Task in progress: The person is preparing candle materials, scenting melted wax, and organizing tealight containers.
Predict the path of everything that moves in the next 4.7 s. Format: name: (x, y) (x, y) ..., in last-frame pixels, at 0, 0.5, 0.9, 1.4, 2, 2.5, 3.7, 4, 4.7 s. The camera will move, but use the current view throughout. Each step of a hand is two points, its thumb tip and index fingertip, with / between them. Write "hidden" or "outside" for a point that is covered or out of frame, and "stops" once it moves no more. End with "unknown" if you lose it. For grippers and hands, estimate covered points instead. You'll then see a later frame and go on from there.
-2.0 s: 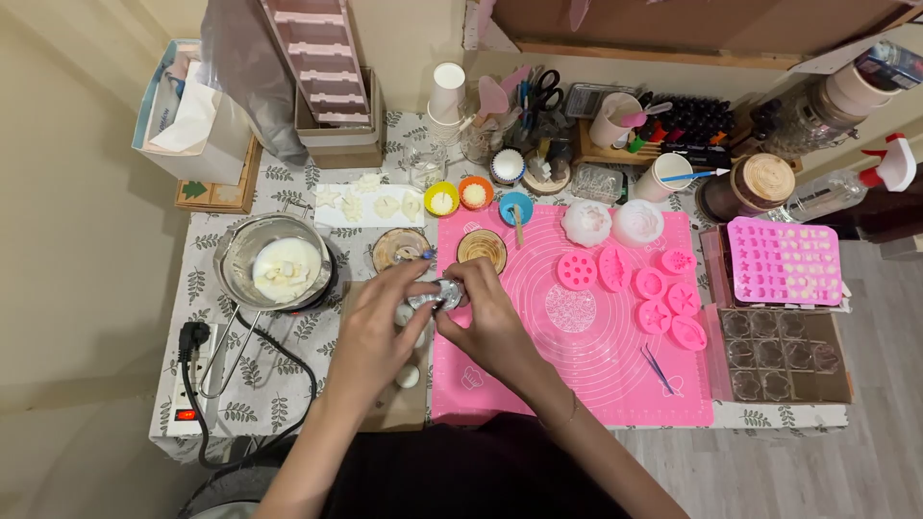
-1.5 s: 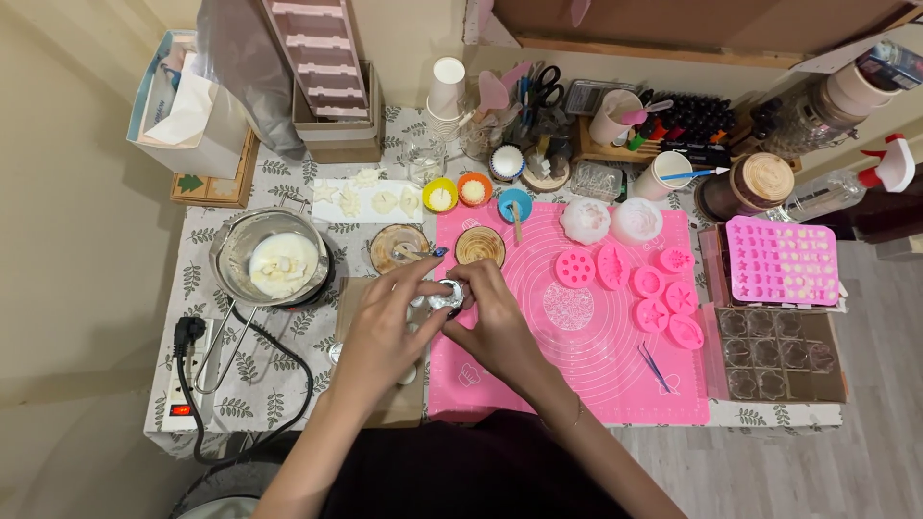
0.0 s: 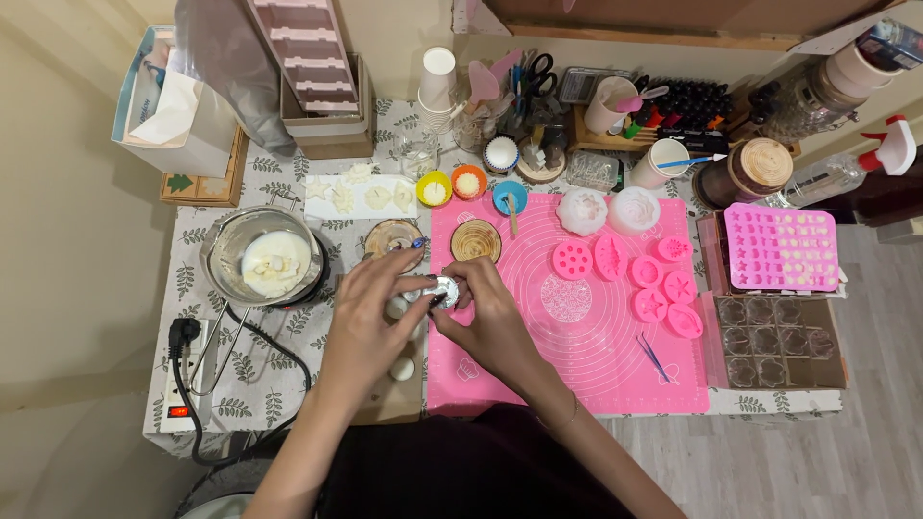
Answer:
empty aluminum tealight cup: (443, 293) (428, 293) (408, 295) (400, 289) (405, 290) (406, 288) (381, 318) (375, 336) (374, 330)
left hand: (428, 296)/(413, 249) (393, 287)/(387, 260) (390, 269)/(416, 256) (384, 262)/(411, 229) (386, 265)/(417, 233) (384, 265)/(412, 237) (366, 295)/(396, 277) (347, 326)/(377, 329) (322, 329)/(329, 321)
right hand: (437, 314)/(447, 272) (428, 316)/(433, 271) (415, 329)/(418, 273) (420, 308)/(422, 286) (422, 292)/(424, 277) (410, 295)/(419, 286) (388, 346)/(377, 298) (385, 360)/(386, 313) (378, 348)/(371, 316)

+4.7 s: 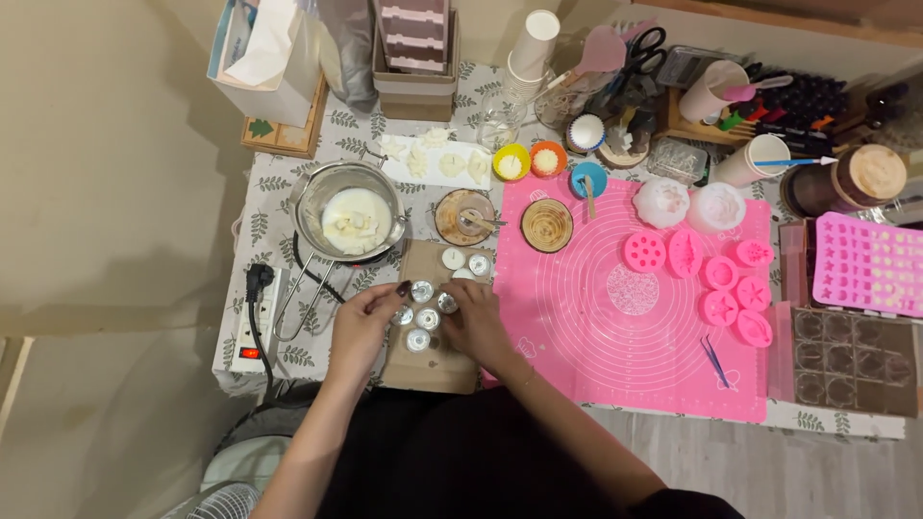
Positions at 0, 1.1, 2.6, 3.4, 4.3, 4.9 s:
white paper tissue: (304, 41) (304, 41) (457, 314) (583, 349) (591, 336) (623, 357)
left hand: (399, 295)/(404, 288) (440, 240)/(457, 241) (389, 260)/(416, 255) (528, 281)/(533, 287) (517, 334)/(524, 328) (599, 341)/(598, 336)
right hand: (444, 321)/(442, 288) (577, 249)/(546, 260) (507, 285)/(478, 243) (621, 333)/(605, 329) (653, 326)/(655, 324) (657, 310)/(657, 317)

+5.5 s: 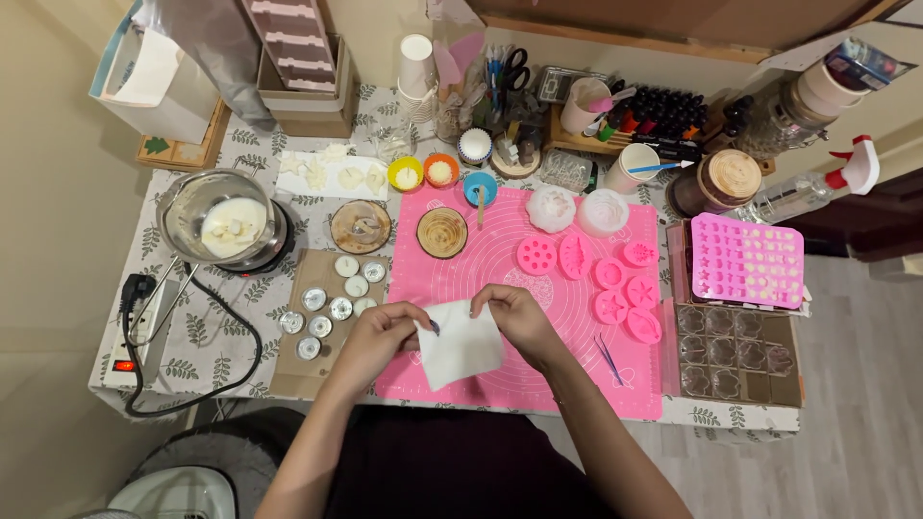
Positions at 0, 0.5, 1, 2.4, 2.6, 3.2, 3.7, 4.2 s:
white paper tissue: (460, 342) (443, 329) (423, 327) (321, 298) stops
small metal spoon: (374, 229) (374, 229) (374, 229) (365, 227) (361, 220) (370, 207) (390, 246) (404, 237)
tealight cup with white wax: (346, 265) (346, 265) (346, 265) hidden hidden (295, 269) (308, 295) (274, 276)
left hand: (417, 325)/(430, 326) (434, 320)/(426, 303) (411, 323)/(408, 349) (355, 268)/(326, 258) (354, 270)/(327, 259) (320, 267)/(309, 256) (311, 280)/(327, 280) (314, 285)/(298, 259)
right hand: (478, 311)/(473, 311) (463, 309)/(461, 301) (451, 312)/(447, 307) (363, 224)/(368, 223) (361, 217)/(366, 215) (403, 215)/(392, 209) (430, 246)/(420, 247) (445, 227)/(428, 232)

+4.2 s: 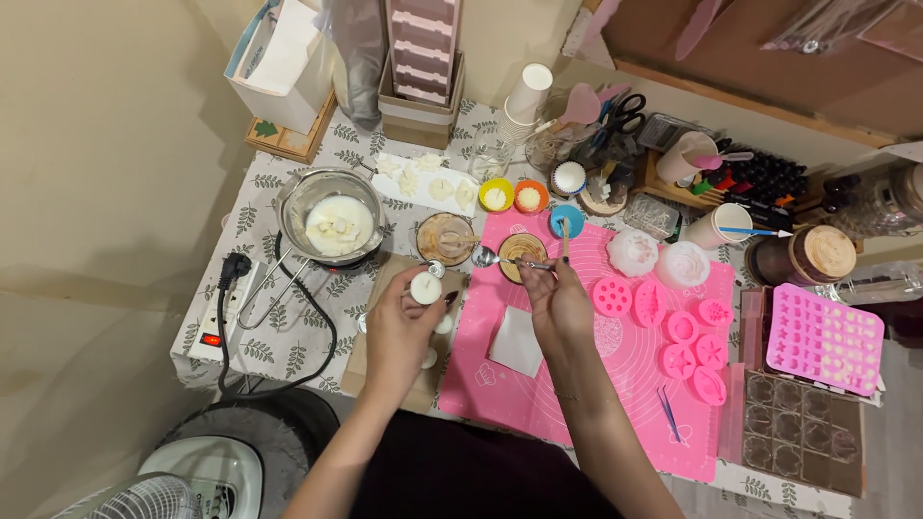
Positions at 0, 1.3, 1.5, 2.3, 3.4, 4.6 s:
small metal spoon: (512, 261) (457, 290) (459, 292) (465, 298) (465, 274) (332, 192)
tealight cup with white wax: (425, 288) (432, 273) (432, 275) (436, 281) (414, 290) (274, 218)
left hand: (443, 300)/(426, 270) (442, 289)/(425, 247) (443, 292)/(426, 249) (442, 297)/(428, 251) (426, 307)/(410, 264) (321, 246)/(303, 205)
right hand: (562, 260)/(543, 261) (484, 306)/(471, 297) (484, 307)/(472, 298) (474, 297)/(464, 290) (500, 250)/(470, 269) (392, 215)/(378, 203)

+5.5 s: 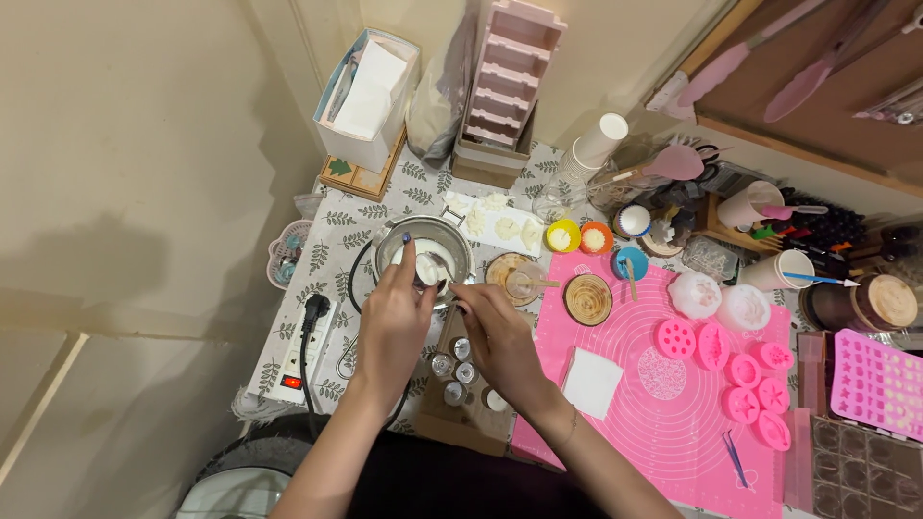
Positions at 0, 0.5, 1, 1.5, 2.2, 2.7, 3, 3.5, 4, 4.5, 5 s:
small metal spoon: (453, 285) (471, 290) (454, 298) (456, 309) (468, 316) (493, 285) (485, 249) (460, 289) (457, 288) (456, 288) (446, 282)
tealight cup with white wax: (428, 270) (418, 274) (418, 279) (421, 290) (436, 309) (441, 297) (417, 296) (405, 298) (434, 276) stops
left hand: (433, 289)/(408, 241) (427, 292)/(405, 253) (431, 303)/(419, 251) (431, 316)/(419, 259) (441, 332)/(442, 277) (447, 320)/(439, 268) (426, 315)/(420, 265) (421, 316)/(408, 269) (439, 294)/(419, 251) (432, 296)/(414, 255) (432, 295)/(409, 257)
right hand: (465, 310)/(456, 286) (485, 290)/(473, 271) (488, 329)/(469, 305) (477, 352)/(463, 323) (488, 332)/(467, 324) (508, 280)/(485, 283) (507, 255)/(486, 247) (473, 314)/(461, 288) (473, 316)/(462, 292) (467, 310)/(457, 288) (457, 308)/(447, 285)

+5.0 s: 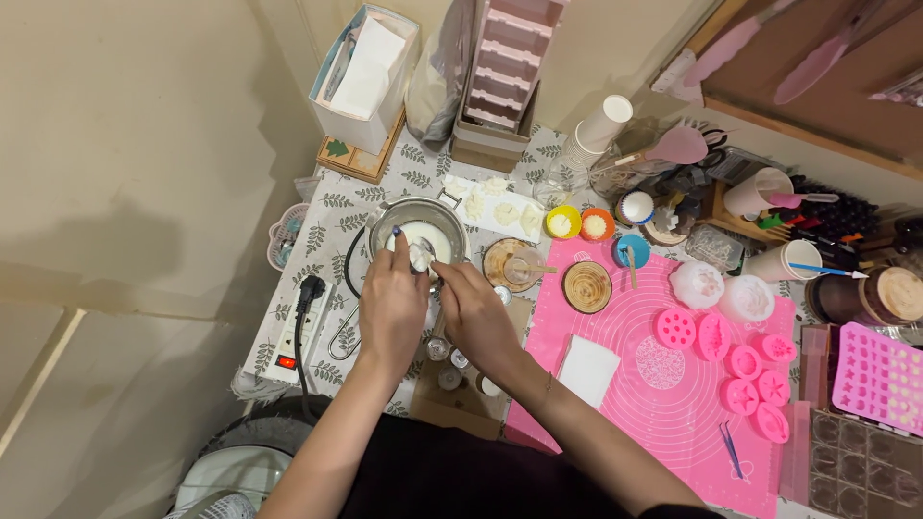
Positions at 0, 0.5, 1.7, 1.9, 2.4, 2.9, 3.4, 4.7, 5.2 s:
small metal spoon: (434, 262) (441, 261) (454, 260) (454, 258) (467, 256) (476, 248) (466, 248) (471, 239) (472, 240)
tealight cup with white wax: (418, 258) (419, 254) (417, 255) (416, 251) (413, 256) (412, 262) (412, 266) (380, 253) (372, 246)
left hand: (422, 275)/(398, 237) (418, 269)/(397, 232) (423, 269)/(404, 234) (425, 264)/(402, 231) (428, 278)/(416, 231) (426, 283)/(417, 235) (418, 292)/(415, 247) (384, 272)/(378, 235) (385, 262)/(370, 221)
right hand: (445, 289)/(435, 265) (453, 287)/(443, 266) (460, 255)/(453, 262) (460, 256)/(454, 258) (479, 258)/(464, 260) (502, 239)/(478, 250) (487, 232)/(467, 249) (492, 227)/(472, 239) (496, 242)/(479, 243)

